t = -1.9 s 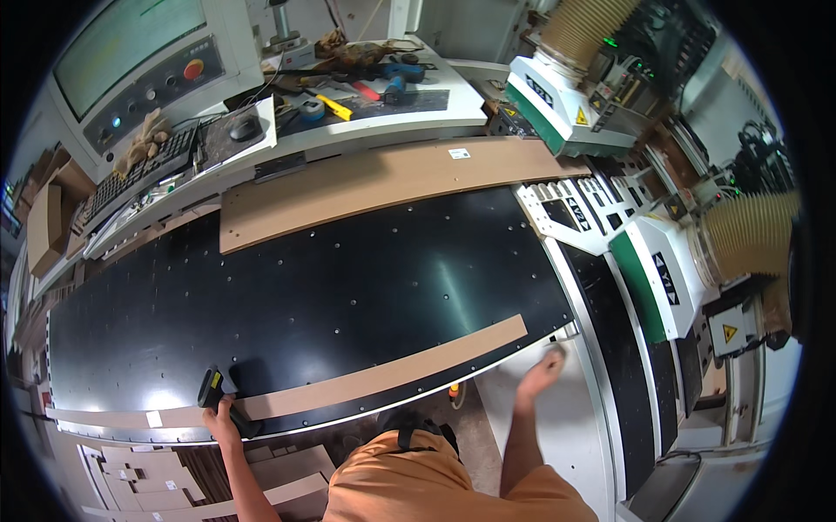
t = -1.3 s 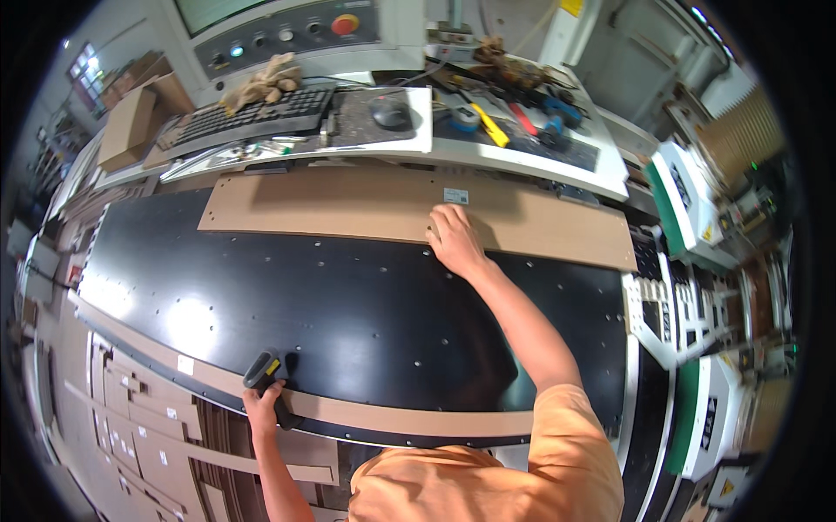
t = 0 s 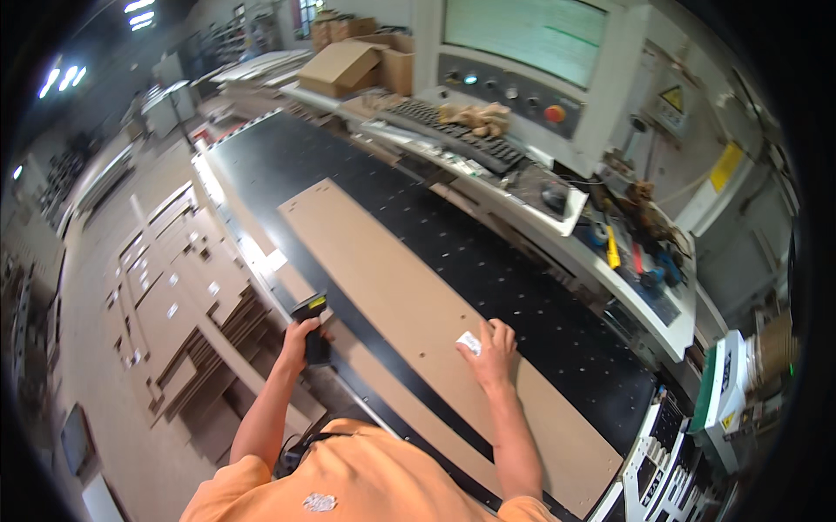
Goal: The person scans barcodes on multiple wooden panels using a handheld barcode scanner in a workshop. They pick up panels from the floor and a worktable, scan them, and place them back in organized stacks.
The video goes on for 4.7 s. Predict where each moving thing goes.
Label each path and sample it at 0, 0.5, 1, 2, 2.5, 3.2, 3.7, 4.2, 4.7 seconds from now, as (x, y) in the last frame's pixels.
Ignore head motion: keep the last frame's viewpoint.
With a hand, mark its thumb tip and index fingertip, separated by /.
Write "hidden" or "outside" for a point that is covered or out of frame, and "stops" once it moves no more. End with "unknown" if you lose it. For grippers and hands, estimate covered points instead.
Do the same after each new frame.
black handheld barcode scanner: (312, 322) (298, 318) (344, 275) (285, 289) (284, 286) (287, 288) (301, 286) (300, 285) (257, 302)
wide wooden panel with drilled holes and label: (428, 326) (409, 380) stops
long narrow wooden strip with label: (294, 281) (291, 288) (344, 260) (485, 245) (471, 246) (484, 227) (492, 226) (490, 226) (497, 251)
left hand: (316, 321)/(322, 323) (305, 319)/(305, 327) (354, 278)/(354, 282) (288, 284)/(291, 297) (287, 283)/(290, 291) (290, 287)/(293, 293) (306, 286)/(307, 287) (304, 285)/(306, 288) (261, 302)/(270, 315)
right hand: (460, 346)/(483, 323) (415, 442)/(425, 413) (486, 452)/(511, 420) (547, 317)/(559, 307) (431, 229)/(446, 215) (477, 231)/(490, 216) (494, 239)/(504, 225) (434, 196)/(445, 177) (426, 205)/(430, 191)

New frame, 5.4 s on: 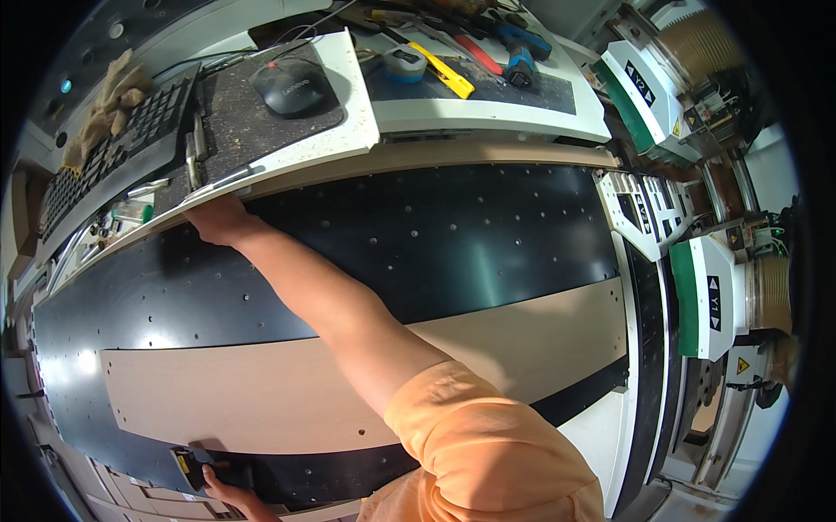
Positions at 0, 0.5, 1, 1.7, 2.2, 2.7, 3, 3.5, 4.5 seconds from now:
black handheld barcode scanner: (202, 470) (206, 464) (200, 450) (332, 500) outside outside outside outside outside
wide wooden panel with drilled holes and label: (342, 391) (342, 391) (353, 372) (359, 460) outside outside outside outside outside
long narrow wooden strip with label: (272, 184) (278, 173) (312, 172) (312, 172) (312, 172) hidden hidden hidden hidden
left hand: (200, 467)/(219, 468) (205, 464)/(214, 460) (202, 447)/(213, 445) (342, 502)/(347, 498) outside outside outside outside outside
right hand: (195, 215)/(184, 200) (204, 215)/(190, 203) (555, 264)/(554, 250) (606, 405)/(595, 401) (594, 398)/(579, 397) (428, 520)/(429, 503) outside outside outside

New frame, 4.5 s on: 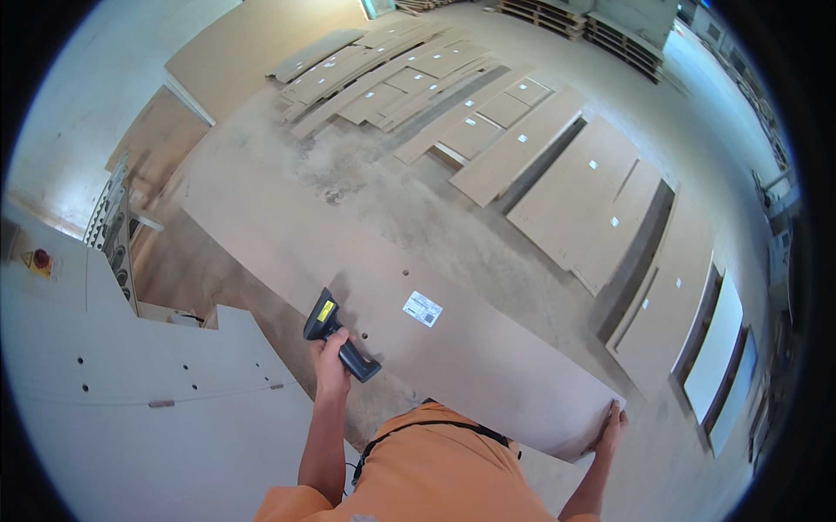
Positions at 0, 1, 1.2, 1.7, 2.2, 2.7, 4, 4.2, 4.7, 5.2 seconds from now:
black handheld barcode scanner: (333, 329) (222, 157) (222, 127) (210, 104) (237, 70) (281, 57) (234, 56) (247, 52) (256, 60) (185, 112)
wide wooden panel with drilled holes and label: (389, 308) (289, 197) (275, 173) (261, 135) (271, 110) (303, 89) (374, 34) stops
left hand: (341, 330)/(343, 330) (225, 155)/(229, 159) (224, 125)/(227, 129) (212, 102)/(215, 105) (240, 68)/(240, 72) (283, 55)/(283, 59) (234, 56)/(234, 59) (247, 51)/(248, 54) (250, 62)/(252, 65) (186, 106)/(188, 112)
right hand: (617, 404)/(609, 405) (440, 107)/(448, 123) (413, 93)/(419, 108) (352, 53)/(362, 62) (308, 78)/(313, 85) (247, 50)/(258, 53) (308, 36)/(307, 37) (283, 60)/(282, 62) (235, 154)/(238, 159) (219, 163)/(221, 164)

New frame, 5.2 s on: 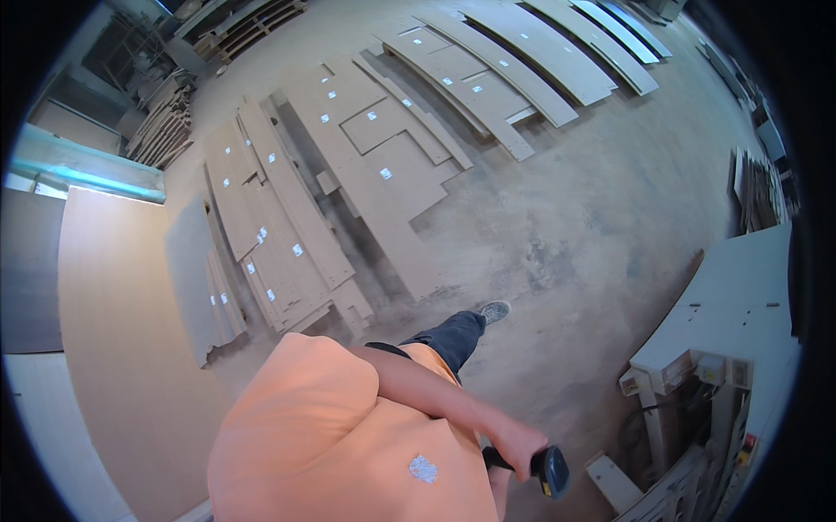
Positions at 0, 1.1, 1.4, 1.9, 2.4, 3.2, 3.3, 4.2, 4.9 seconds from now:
black handheld barcode scanner: (539, 467) (717, 157) (723, 157) (752, 153) (766, 155) (789, 213) hidden (781, 201) (789, 222)
left hand: (517, 477)/(522, 466) (721, 164)/(718, 167) (726, 160)/(724, 164) (755, 156)/(752, 157) (769, 159)/(766, 160) unknown
right hand: (501, 418)/(497, 417) (680, 255)/(677, 258) (701, 216)/(698, 219) (696, 248)/(693, 247) (754, 203)/(754, 203) (750, 260)/(750, 258) (754, 262)/(753, 261) (778, 215)/(780, 219) (781, 244)/(779, 245)

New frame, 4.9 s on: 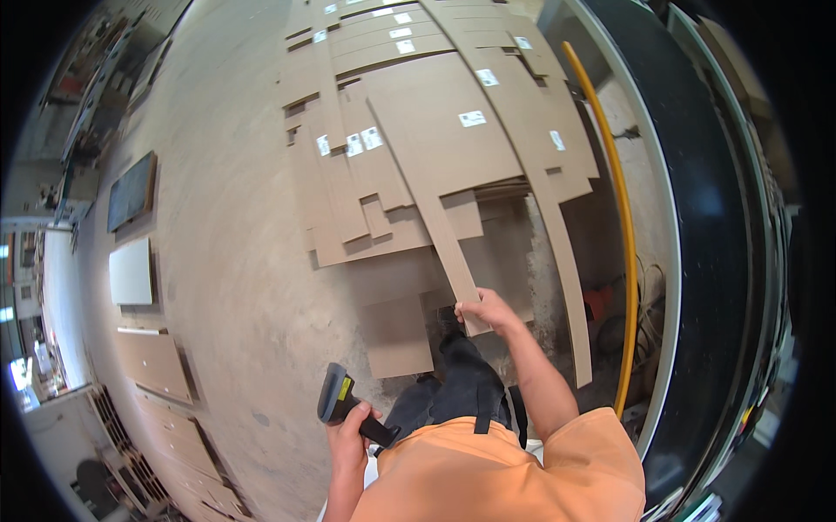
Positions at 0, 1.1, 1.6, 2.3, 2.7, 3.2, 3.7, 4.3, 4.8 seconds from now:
black handheld barcode scanner: (347, 403) (478, 458) (483, 485) (474, 503) (474, 501) (484, 498) (458, 431) (364, 422) (355, 417)
short plain wooden strip: (425, 202) (508, 467) (512, 488) (505, 493) (512, 501) outside stops
short narrow wooden strip with label: (327, 78) (327, 78) (327, 78) (327, 78) (327, 78) (327, 78) (327, 78) (327, 78) (323, 60)
left hand: (361, 403)/(364, 404) (480, 470)/(474, 462) (486, 493)/(481, 484) (475, 509)/(470, 504) (475, 506)/(471, 500) (482, 509)/(477, 506) (471, 449)/(466, 434) (379, 420)/(380, 421) (367, 410)/(367, 412)
right hand: (459, 306)/(458, 305) outside/(475, 521) (474, 514)/(481, 510) (482, 497)/(487, 495) (483, 492)/(490, 487) (464, 434)/(475, 426) (494, 394)/(509, 380) (348, 181)/(366, 155) (340, 142)/(361, 127)

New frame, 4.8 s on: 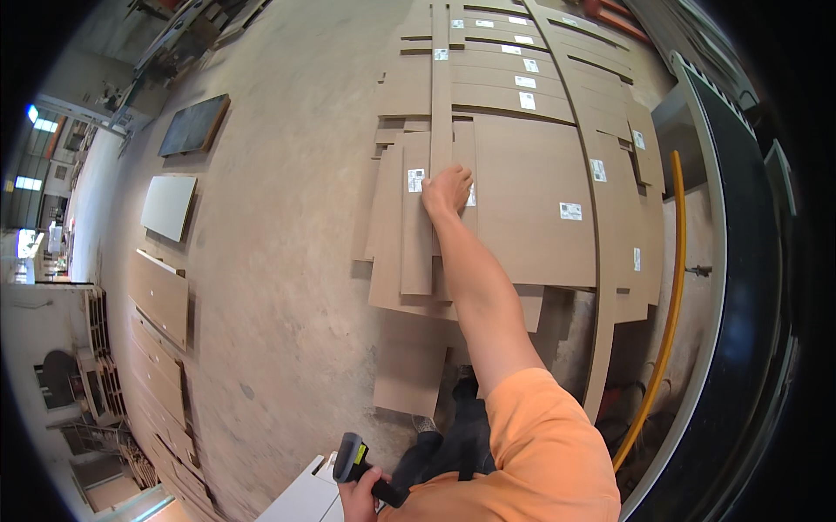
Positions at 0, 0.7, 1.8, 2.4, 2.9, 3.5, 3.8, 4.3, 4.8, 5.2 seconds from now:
black handheld barcode scanner: (361, 468) (354, 459) outside outside outside outside (613, 520) (612, 513) outside (657, 520)
short narrow wooden strip with label: (441, 85) (491, 423) outside outside outside outside stops
left hand: (374, 467)/(374, 466) (356, 476)/(353, 468) outside outside outside outside outside/(597, 512) outside/(592, 511) outside outside/(649, 521)
right hand: (431, 181)/(457, 172) (481, 457)/(506, 451) outside outside outside (561, 500)/(573, 494) (569, 490)/(575, 483) (530, 516)/(530, 514) (537, 512)/(535, 515) outside

